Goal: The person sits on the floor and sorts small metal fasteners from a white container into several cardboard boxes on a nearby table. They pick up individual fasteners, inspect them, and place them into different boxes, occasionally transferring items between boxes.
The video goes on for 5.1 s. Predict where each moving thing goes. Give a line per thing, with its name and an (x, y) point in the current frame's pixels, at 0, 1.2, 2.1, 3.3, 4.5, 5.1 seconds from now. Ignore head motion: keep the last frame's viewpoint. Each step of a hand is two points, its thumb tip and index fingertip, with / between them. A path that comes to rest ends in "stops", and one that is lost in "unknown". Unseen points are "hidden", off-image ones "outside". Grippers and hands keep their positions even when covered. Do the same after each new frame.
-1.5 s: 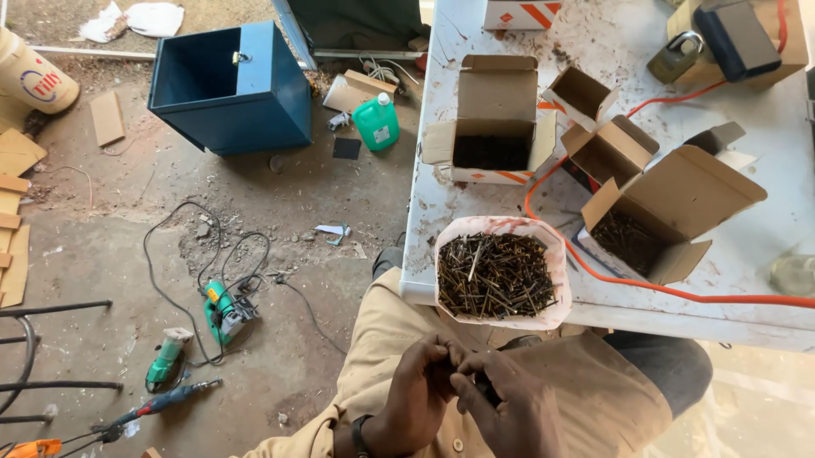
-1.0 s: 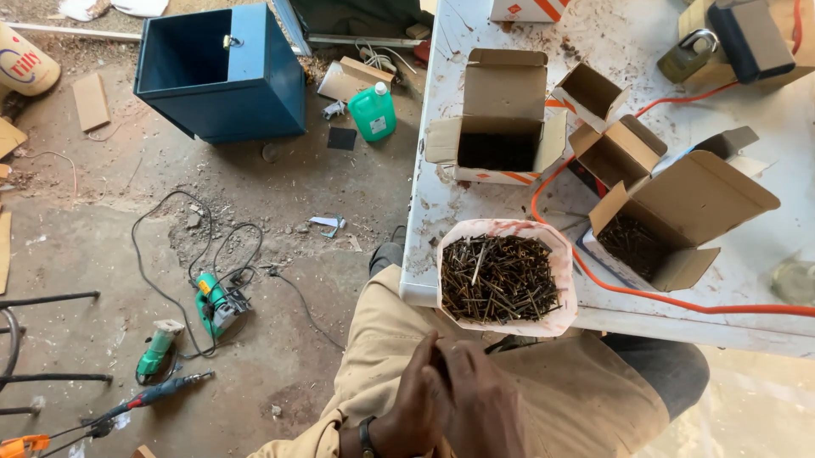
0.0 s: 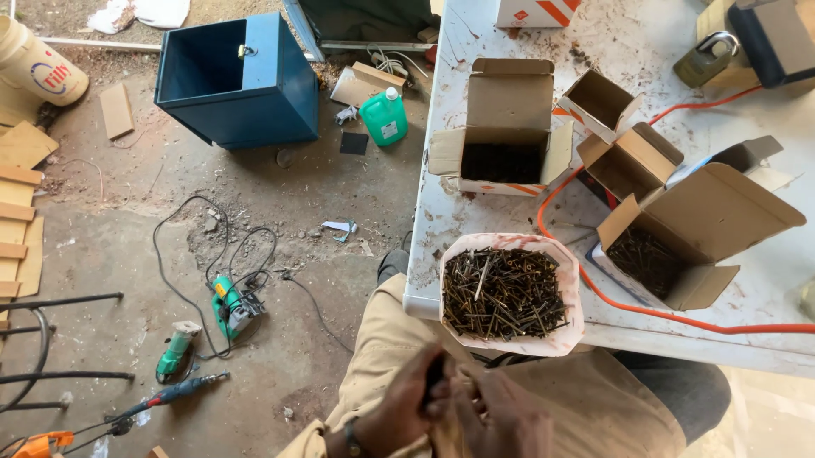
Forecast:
left hand: (440, 338)/(444, 370) (455, 268)/(447, 220) (428, 275)/(442, 239) (431, 271)/(445, 238) stops
right hand: (459, 382)/(464, 366) (528, 336)/(522, 325) (505, 312)/(512, 306) (541, 289)/(534, 271) (534, 271)/(533, 258) (559, 273)/(545, 270)

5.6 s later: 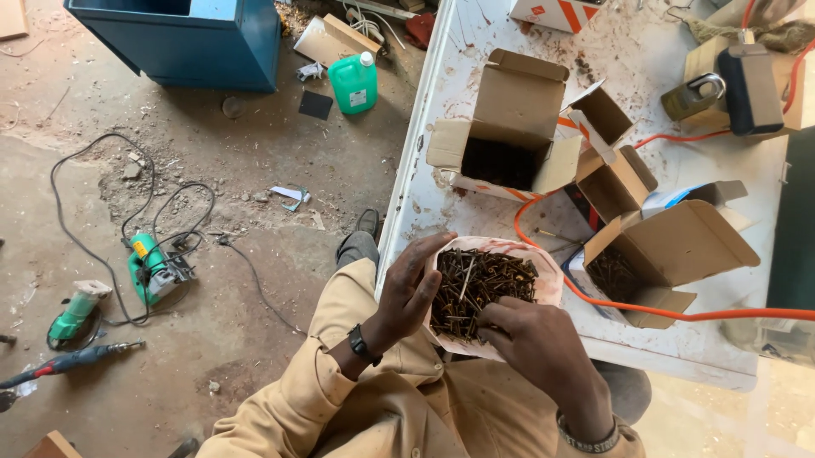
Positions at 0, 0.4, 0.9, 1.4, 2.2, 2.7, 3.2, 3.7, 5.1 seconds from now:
right hand: (483, 328)/(486, 324) (502, 307)/(502, 299) (500, 309)/(500, 309) (485, 313)/(481, 293) (503, 294)/(508, 284) (500, 279)/(501, 277) (491, 272)/(501, 252) (479, 312)/(478, 292) (492, 315)/(493, 308)

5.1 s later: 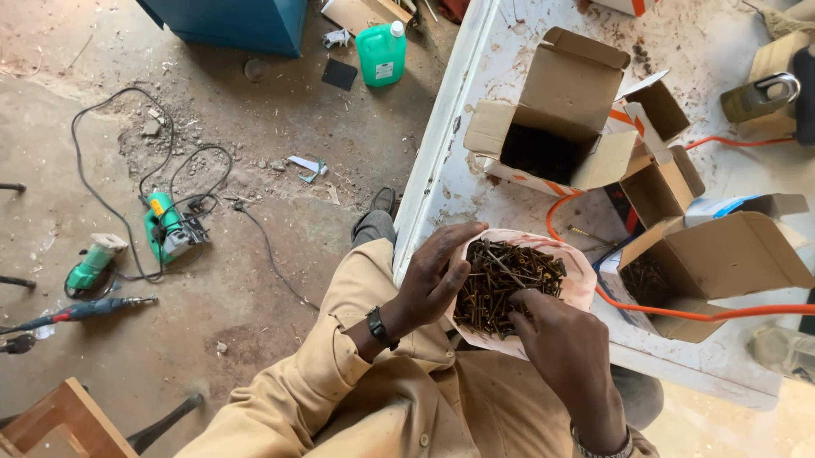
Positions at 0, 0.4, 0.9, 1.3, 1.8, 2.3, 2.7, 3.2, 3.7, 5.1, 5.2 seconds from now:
blue and white cardboard box of screws: (665, 277) (665, 277) (665, 277) (665, 277) (665, 277) (665, 277) (665, 277) (668, 278) (738, 318) (735, 324) (735, 324)
small white and orange cardboard box: (655, 111) (655, 111) (655, 111) (655, 111) (655, 111) (655, 111) (655, 111) (655, 111) (655, 111) (680, 98) (685, 98)
right hand: (516, 311)/(517, 303) (515, 312)/(517, 308) (512, 315)/(515, 320) (576, 317)/(561, 306) (510, 299)/(510, 288) (578, 307)/(570, 305) (539, 303)/(533, 322) (687, 317)/(695, 371) (794, 386)/(754, 408) (701, 150)/(743, 138) (707, 146)/(747, 132)

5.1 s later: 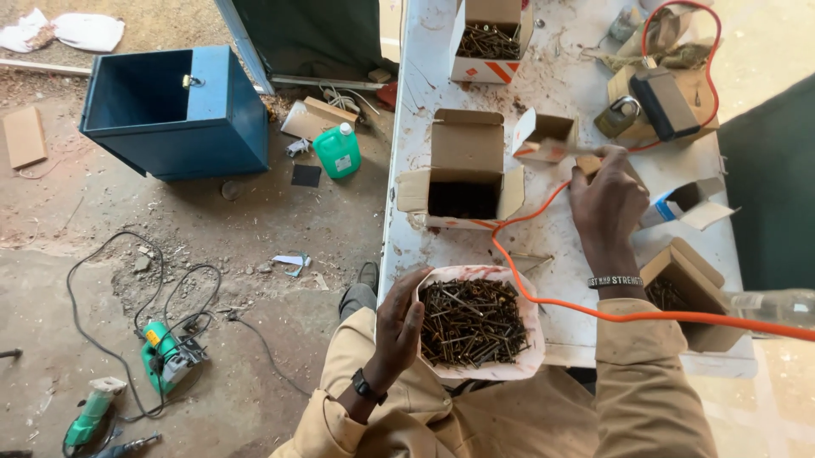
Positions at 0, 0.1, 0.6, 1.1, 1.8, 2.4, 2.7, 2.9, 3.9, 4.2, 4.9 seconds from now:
small white and orange cardboard box: (548, 137) (548, 137) (602, 221) (566, 288) (596, 282) stops
few long nails: (534, 261) (534, 261) (534, 261) (534, 261) (534, 261) (558, 241) (570, 231) (583, 220) hidden hidden (597, 230)
left hand: (415, 302)/(429, 271) (415, 303)/(429, 271) (414, 302)/(423, 272) (420, 302)/(429, 274) (538, 285)/(543, 278) (540, 250)/(537, 259) (534, 251)/(534, 261) (573, 236)/(566, 229) (626, 173)/(622, 187) (610, 190)/(604, 202) (583, 210)/(580, 216)
right hand: (579, 170)/(602, 154) (579, 166)/(599, 149) (691, 230)/(668, 221) (656, 273)/(617, 274) (673, 279)/(648, 267) (579, 353)/(575, 332) (551, 328)/(544, 338) (546, 313)/(549, 324) (614, 309)/(612, 312) (603, 388)/(607, 380) (579, 307)/(582, 302)

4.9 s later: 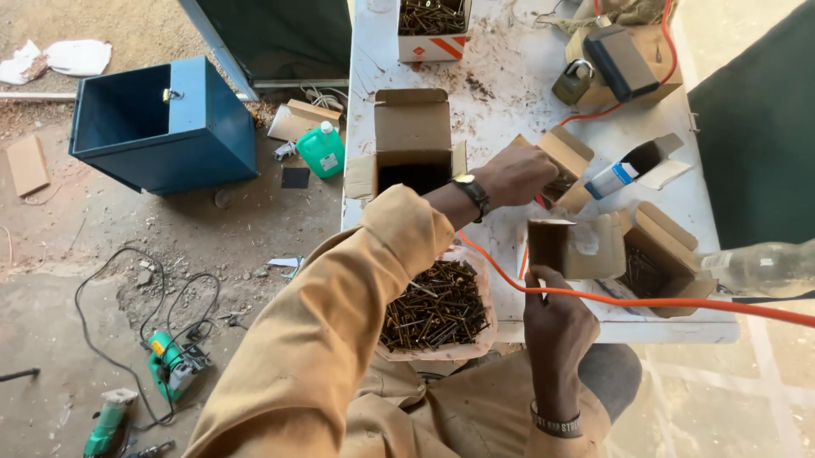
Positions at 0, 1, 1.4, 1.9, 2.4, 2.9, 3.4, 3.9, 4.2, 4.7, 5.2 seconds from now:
small white and orange cardboard box: (551, 248) (533, 260) (534, 274) (536, 238) (516, 235) (519, 241) stops
few long nails: (551, 197) (534, 186) (534, 186) (534, 186) hidden hidden hidden hidden hidden hidden hidden
left hand: (538, 179)/(535, 185) (380, 298)/(381, 271) (347, 298)/(360, 251) (348, 299)/(362, 257) (337, 294)/(360, 262) (344, 297)/(356, 263) (342, 292)/(350, 260) stops
right hand: (533, 277)/(536, 272) (539, 303)/(539, 305) (552, 297)/(550, 289) (506, 251)/(525, 263) (535, 180)/(513, 211) (550, 228)/(548, 242) (448, 323)/(438, 317) (453, 297)/(455, 300) (436, 299)/(439, 296) (450, 292)/(449, 277) (436, 293)/(442, 292)

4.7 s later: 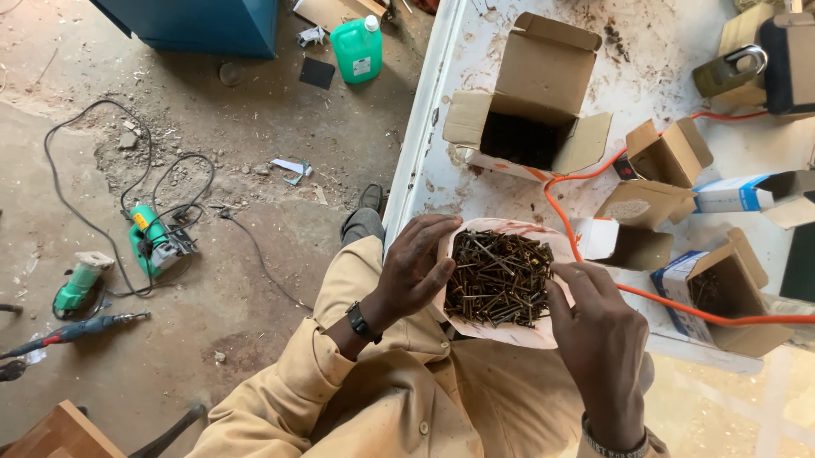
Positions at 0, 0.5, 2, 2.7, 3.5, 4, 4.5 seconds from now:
brass screw: hidden hidden hidden (503, 286) (591, 289) hidden hidden
right hand: (552, 281)/(555, 265) (529, 275)/(536, 276) (500, 307)/(492, 288) (516, 295)/(518, 288) (588, 313)/(584, 258) (592, 336)/(582, 332) (636, 348)/(646, 352)

